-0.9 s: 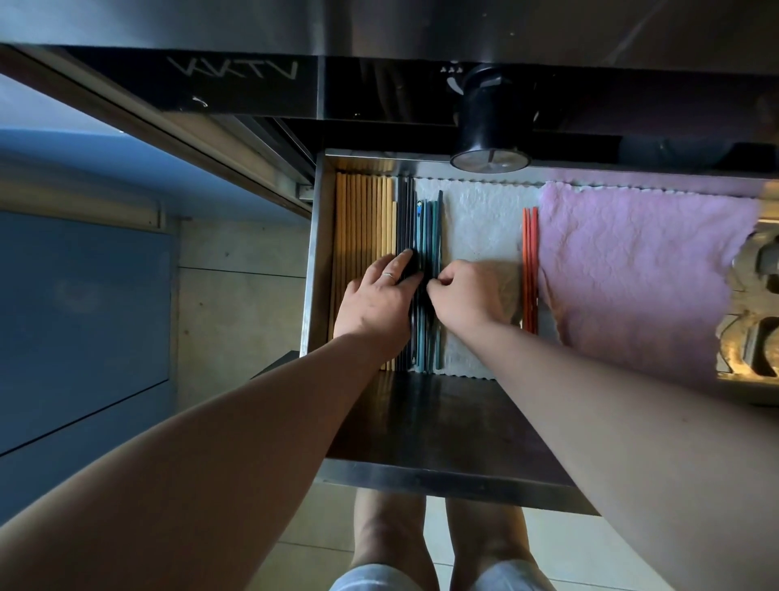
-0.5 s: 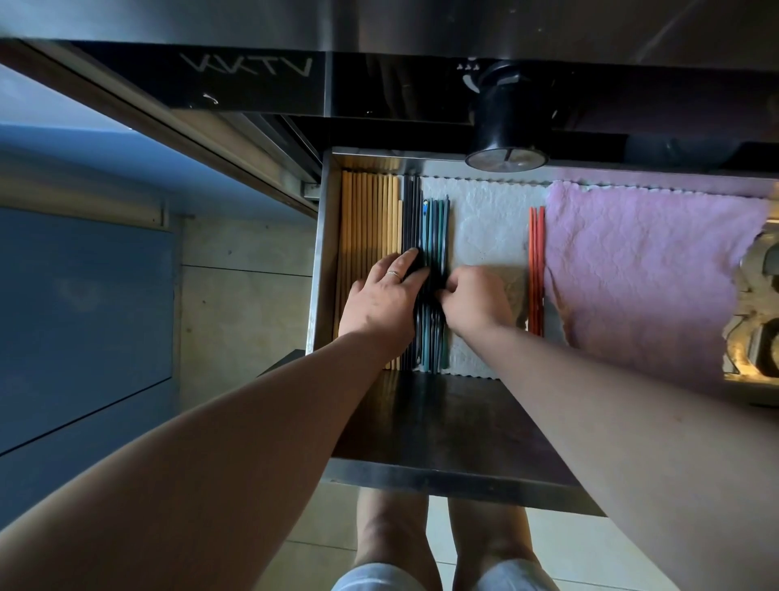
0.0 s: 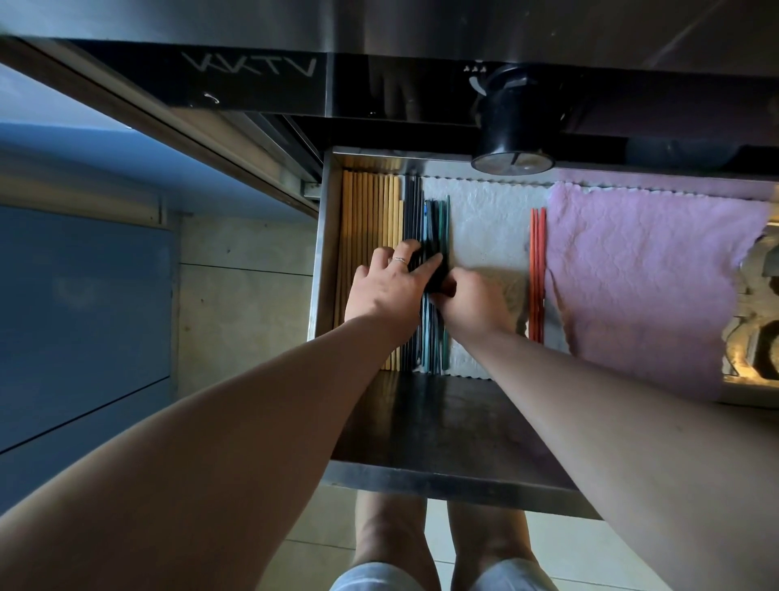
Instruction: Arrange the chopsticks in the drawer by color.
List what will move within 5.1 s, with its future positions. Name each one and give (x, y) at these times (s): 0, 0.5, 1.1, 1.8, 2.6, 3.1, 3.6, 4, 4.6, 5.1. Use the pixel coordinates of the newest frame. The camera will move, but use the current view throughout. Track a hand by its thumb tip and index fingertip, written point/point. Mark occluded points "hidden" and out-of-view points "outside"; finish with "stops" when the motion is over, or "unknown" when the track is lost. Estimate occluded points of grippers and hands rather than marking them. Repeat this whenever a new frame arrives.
red chopstick: hidden hidden hidden hidden hidden hidden hidden (513, 301) (492, 293) (495, 289)
orange-red chopstick: (532, 288) (532, 288) (532, 288) (532, 288) (532, 288) (536, 298) (536, 297) (511, 292) (491, 293) (482, 284)
pair of red chopsticks: (540, 288) (540, 288) (540, 288) (540, 288) (540, 288) (540, 288) (540, 288) (540, 288) (532, 281) (548, 251)
pink cloth: (649, 283) (649, 283) (649, 283) (649, 283) (649, 283) (666, 292) (653, 288) (651, 289) (639, 286) (639, 286)
left hand: (403, 299)/(437, 245) (401, 297)/(428, 236) (405, 295)/(431, 238) (404, 297)/(437, 238) (450, 313)/(474, 278) (531, 310)/(532, 309) (548, 312)/(530, 288) (520, 308)/(511, 297) (483, 313)/(480, 301) (486, 301)/(486, 305)
right hand: (431, 288)/(437, 290) (430, 290)/(435, 293) (444, 288)/(439, 292) (433, 292)/(441, 299) (527, 304)/(517, 286) (554, 290)/(562, 318) (573, 304)/(578, 312) (540, 303)/(539, 308) (533, 264)/(540, 263) (548, 229)/(545, 238)

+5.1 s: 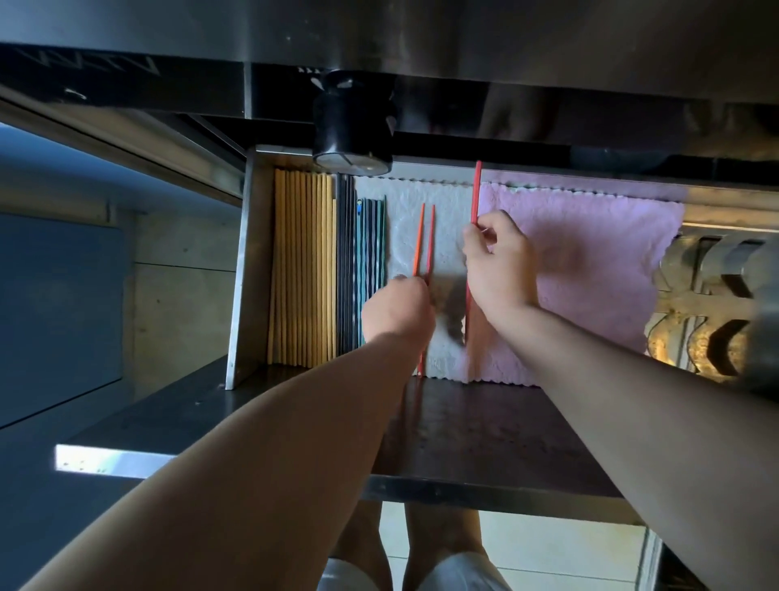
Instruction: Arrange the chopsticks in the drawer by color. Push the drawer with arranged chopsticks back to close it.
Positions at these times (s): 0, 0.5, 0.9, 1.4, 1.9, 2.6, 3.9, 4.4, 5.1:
red chopstick: (428, 288) (392, 284) (384, 287) (386, 288) (386, 288) (386, 288) hidden hidden hidden
orange-red chopstick: (415, 283) (412, 289) (412, 289) (412, 289) (411, 288) (397, 289) stops
pair of red chopsticks: (472, 250) (425, 285) (413, 291) (393, 288) stops
stainless steel drawer: (551, 305) (551, 305) (551, 305) (551, 305) (551, 305) (551, 305) (602, 353) (604, 341) (617, 238)
left hand: (417, 299)/(418, 303) (400, 283)/(390, 312) (380, 303)/(373, 308) (363, 304)/(363, 296) (357, 319)/(403, 279) (348, 325)/(380, 266) (372, 567)/(395, 589) (393, 557)/(427, 552) (445, 387)/(417, 321)
right hand: (470, 228)/(468, 237) (414, 246)/(411, 259) (412, 275)/(411, 280) (415, 273)/(406, 281) (405, 291)/(412, 302) (422, 295)/(411, 300) (628, 577)/(577, 587) (647, 578)/(602, 555) (687, 387)/(622, 342)

